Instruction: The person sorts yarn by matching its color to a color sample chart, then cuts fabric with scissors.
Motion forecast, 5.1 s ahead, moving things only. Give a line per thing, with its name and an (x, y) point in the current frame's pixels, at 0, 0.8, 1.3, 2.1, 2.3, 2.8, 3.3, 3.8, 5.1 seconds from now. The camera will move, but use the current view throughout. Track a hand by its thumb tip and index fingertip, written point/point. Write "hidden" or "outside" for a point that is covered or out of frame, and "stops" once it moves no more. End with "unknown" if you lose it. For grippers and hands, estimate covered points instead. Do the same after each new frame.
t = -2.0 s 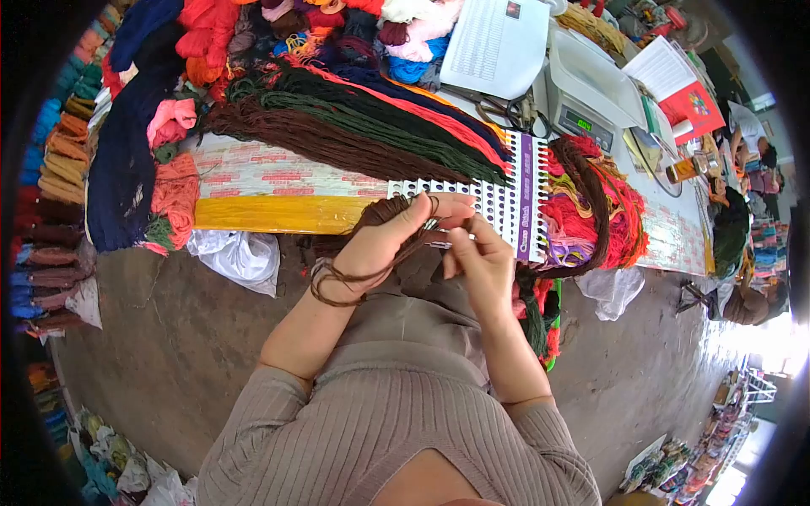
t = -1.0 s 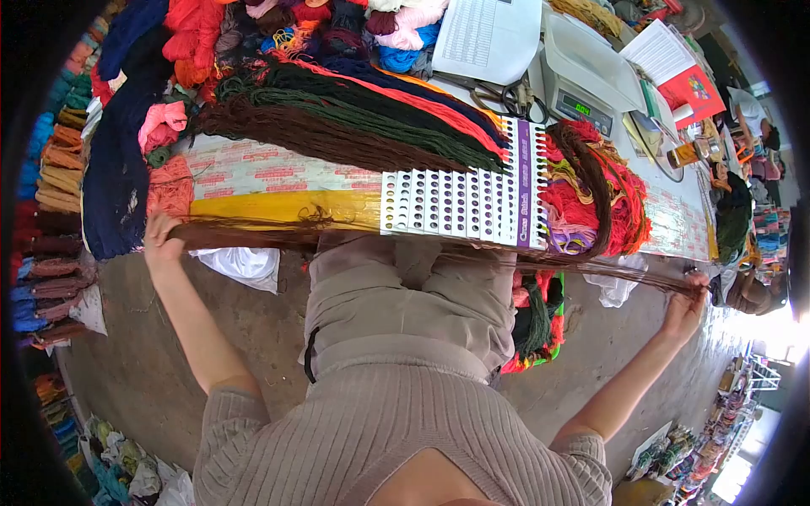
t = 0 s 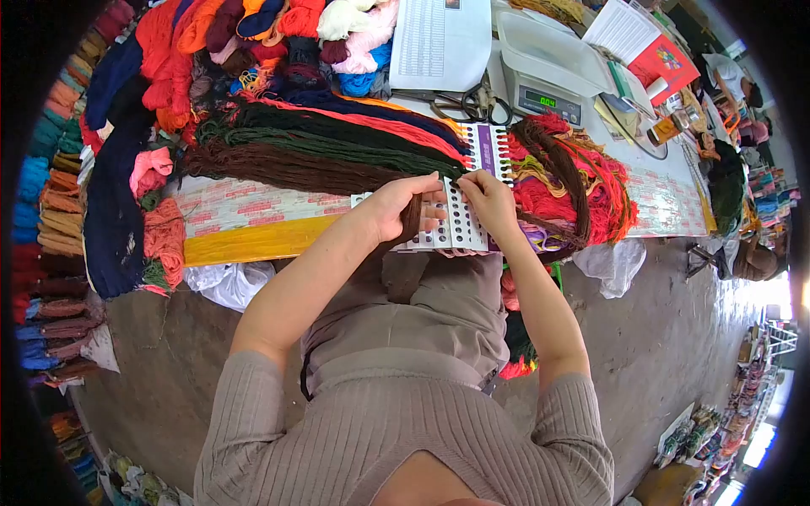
brown yarn bundle: (408, 221) (375, 176) (361, 206) (229, 212) (321, 174) (297, 177) (258, 183) (249, 212) (334, 220)
left hand: (431, 173)/(443, 187) (424, 168)/(426, 176) (397, 127)/(412, 115) (228, 115)/(229, 120) (375, 159)/(378, 143) (333, 145)/(331, 139) (292, 128)/(308, 132) (238, 137)/(247, 142) (332, 184)/(377, 188)
right hand: (463, 184)/(463, 184) (456, 187)/(462, 179) (463, 184)/(467, 176) (448, 195)/(459, 178) (449, 195)/(458, 179) (449, 194)/(459, 182) (446, 194)/(455, 184) (445, 194)/(455, 185) (417, 220)/(412, 238)

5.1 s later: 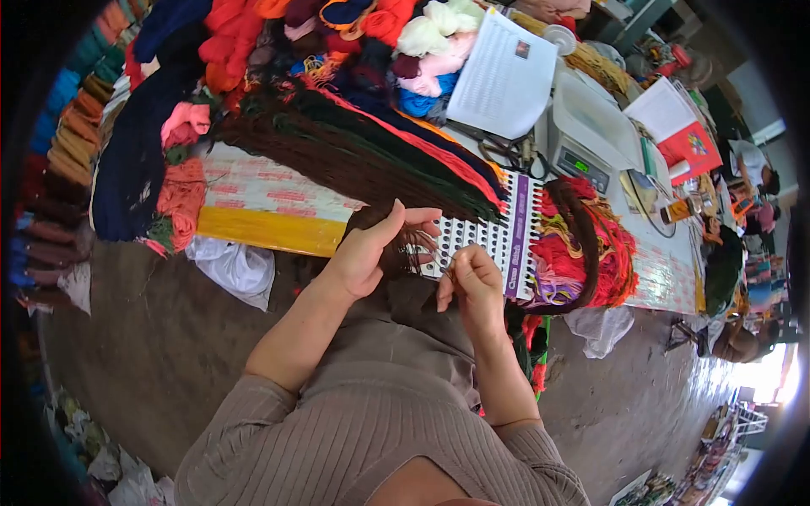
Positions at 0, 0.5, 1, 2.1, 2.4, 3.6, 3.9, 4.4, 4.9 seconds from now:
brown yarn bundle: (386, 234) (380, 226) (373, 229) (379, 238) (369, 230) (370, 236) (385, 249) (375, 240) (284, 241)
left hand: (397, 200)/(435, 215) (389, 195)/(431, 215) (382, 199)/(418, 252) (411, 213)/(442, 230) (404, 210)/(427, 230) (409, 216)/(428, 237) (386, 204)/(436, 244) (408, 218)/(436, 242) (203, 183)/(215, 180)
right hand: (463, 254)/(453, 269) (461, 251)/(452, 266) (496, 243)/(480, 253) (454, 257)/(446, 261) (452, 261)/(443, 265) (437, 271)/(426, 272) (504, 243)/(490, 252) (442, 253)/(437, 253) (690, 321)/(687, 314)

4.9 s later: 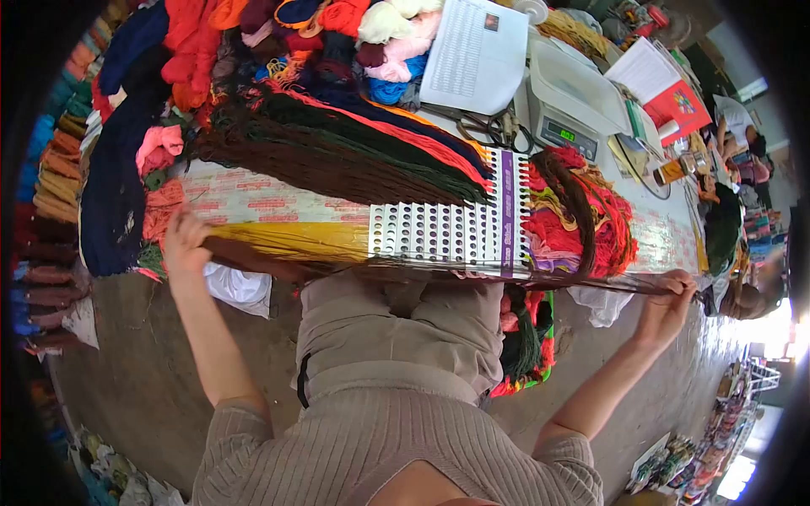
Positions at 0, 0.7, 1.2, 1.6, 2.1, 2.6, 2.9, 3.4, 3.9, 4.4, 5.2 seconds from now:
brown yarn bundle: (259, 257) (322, 249) (440, 239) (446, 191) (416, 189) (396, 211) (420, 202) (429, 187) (253, 202) (395, 227) (389, 234)
left hand: (182, 205)/(192, 200) (415, 175)/(444, 184) (486, 208)/(488, 217) (484, 211)/(483, 217) (465, 194)/(460, 202) (448, 142)/(463, 130) (477, 168)/(494, 142) (475, 186)/(463, 191) (263, 101)/(260, 122) (423, 204)/(457, 217) (393, 192)/(440, 203)
right hand: (696, 289)/(691, 282) (534, 221)/(541, 206) (499, 209)/(500, 210) (493, 204)/(493, 208) (489, 211)/(497, 206) (493, 214)/(496, 206) (498, 212)/(502, 204) (491, 214)/(499, 205) (480, 218)/(492, 203) (433, 243)/(430, 244) (441, 244)/(434, 247)

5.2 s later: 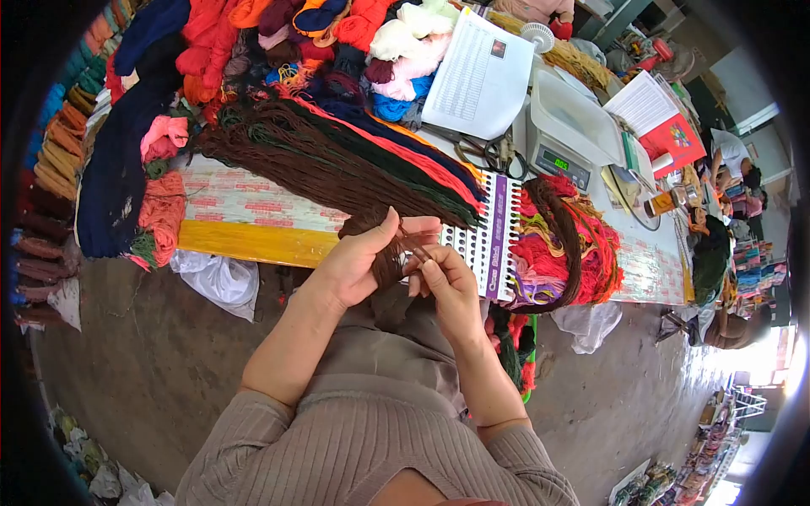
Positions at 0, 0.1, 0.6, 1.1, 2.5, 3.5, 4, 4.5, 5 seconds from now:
brown yarn bundle: (382, 247) (374, 248) (357, 237) (366, 253) (278, 249) (438, 254) (449, 213) (418, 204) (404, 223)
left hand: (389, 206)/(433, 221) (387, 207)/(427, 222) (372, 199)/(417, 213) (372, 204)/(427, 225) (198, 182)/(206, 199) (473, 215)/(479, 235) (483, 232)/(484, 235) (467, 213)/(466, 218) (464, 161)/(475, 170)
right hand: (431, 260)/(423, 263) (432, 262)/(424, 271) (436, 263)/(426, 272) (445, 248)/(432, 251) (649, 301)/(639, 289) (496, 238)/(494, 238) (495, 239)/(494, 239) (488, 238)/(497, 231) (491, 239)/(498, 232)

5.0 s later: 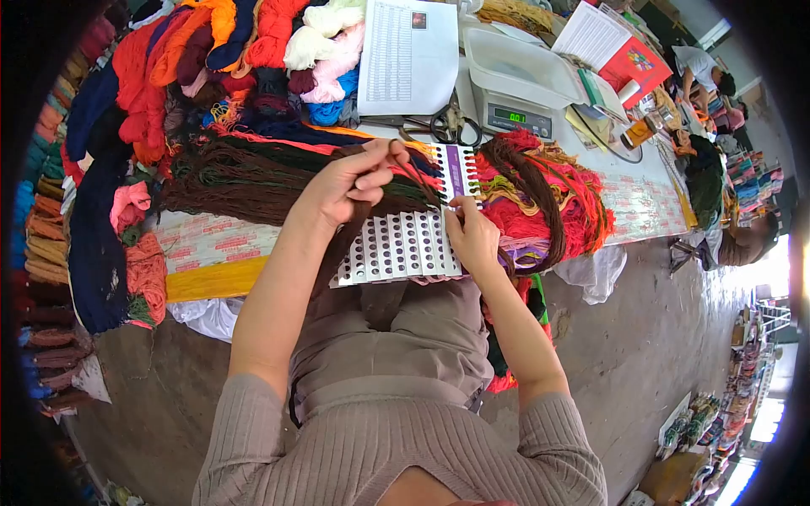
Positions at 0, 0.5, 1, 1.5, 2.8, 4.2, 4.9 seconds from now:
brown yarn bundle: (344, 228) (323, 243) (238, 213) (349, 267) (285, 303) (274, 299) (403, 307)
brown yarn bundle: (540, 190) (540, 190) (540, 190) (540, 190) (540, 190) (591, 207) (428, 314)
left hand: (387, 147)/(403, 152) (348, 161)/(353, 165) (265, 179)/(267, 171) (228, 277)/(297, 348) (225, 322)/(224, 310) (254, 310)/(262, 304) (439, 374)/(440, 360)
right hand: (452, 215)/(458, 206) (441, 219)/(451, 201) (446, 215)/(453, 205) (389, 347)/(387, 367) (340, 319)/(356, 317) (631, 179)/(629, 174) (426, 328)/(421, 309)

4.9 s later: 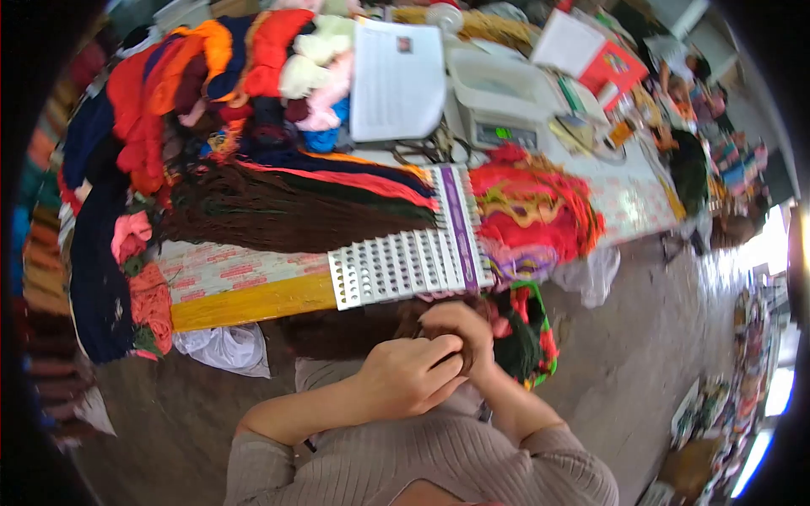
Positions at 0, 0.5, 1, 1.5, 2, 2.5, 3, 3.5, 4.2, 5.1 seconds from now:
brown yarn bundle: (411, 323) (637, 344) (587, 354) (510, 344) hidden hidden hidden hidden hidden hidden
brown yarn bundle: (437, 326) (630, 336) (581, 358) (515, 336) hidden hidden hidden hidden hidden hidden
white thread organizer card with purple label: (459, 229) (459, 229) (459, 229) (459, 229) (459, 224) (457, 220) (457, 224) (456, 223) (435, 237) (435, 237)
navy blue yarn bundle: (99, 278) (99, 278) (99, 278) (99, 278) (99, 278) (99, 278) (99, 278) (85, 291) (129, 276) (591, 320)
left hand: (455, 379)/(455, 366) (462, 354)/(483, 341) (347, 284)/(359, 274) (310, 271)/(317, 265) (236, 219)/(233, 213) (206, 199)/(201, 193) (145, 205)/(147, 204) (109, 235)/(104, 233) (138, 273)/(133, 253) (57, 277)/(48, 279)
right hand: (438, 339)/(431, 321) (690, 367)/(690, 348) (622, 313)/(622, 310) (582, 259)/(582, 251) (449, 205)/(446, 201) (445, 207)/(443, 203) (447, 207)/(443, 204) (447, 208)/(443, 205) (299, 285)/(288, 291) (707, 191)/(695, 163)

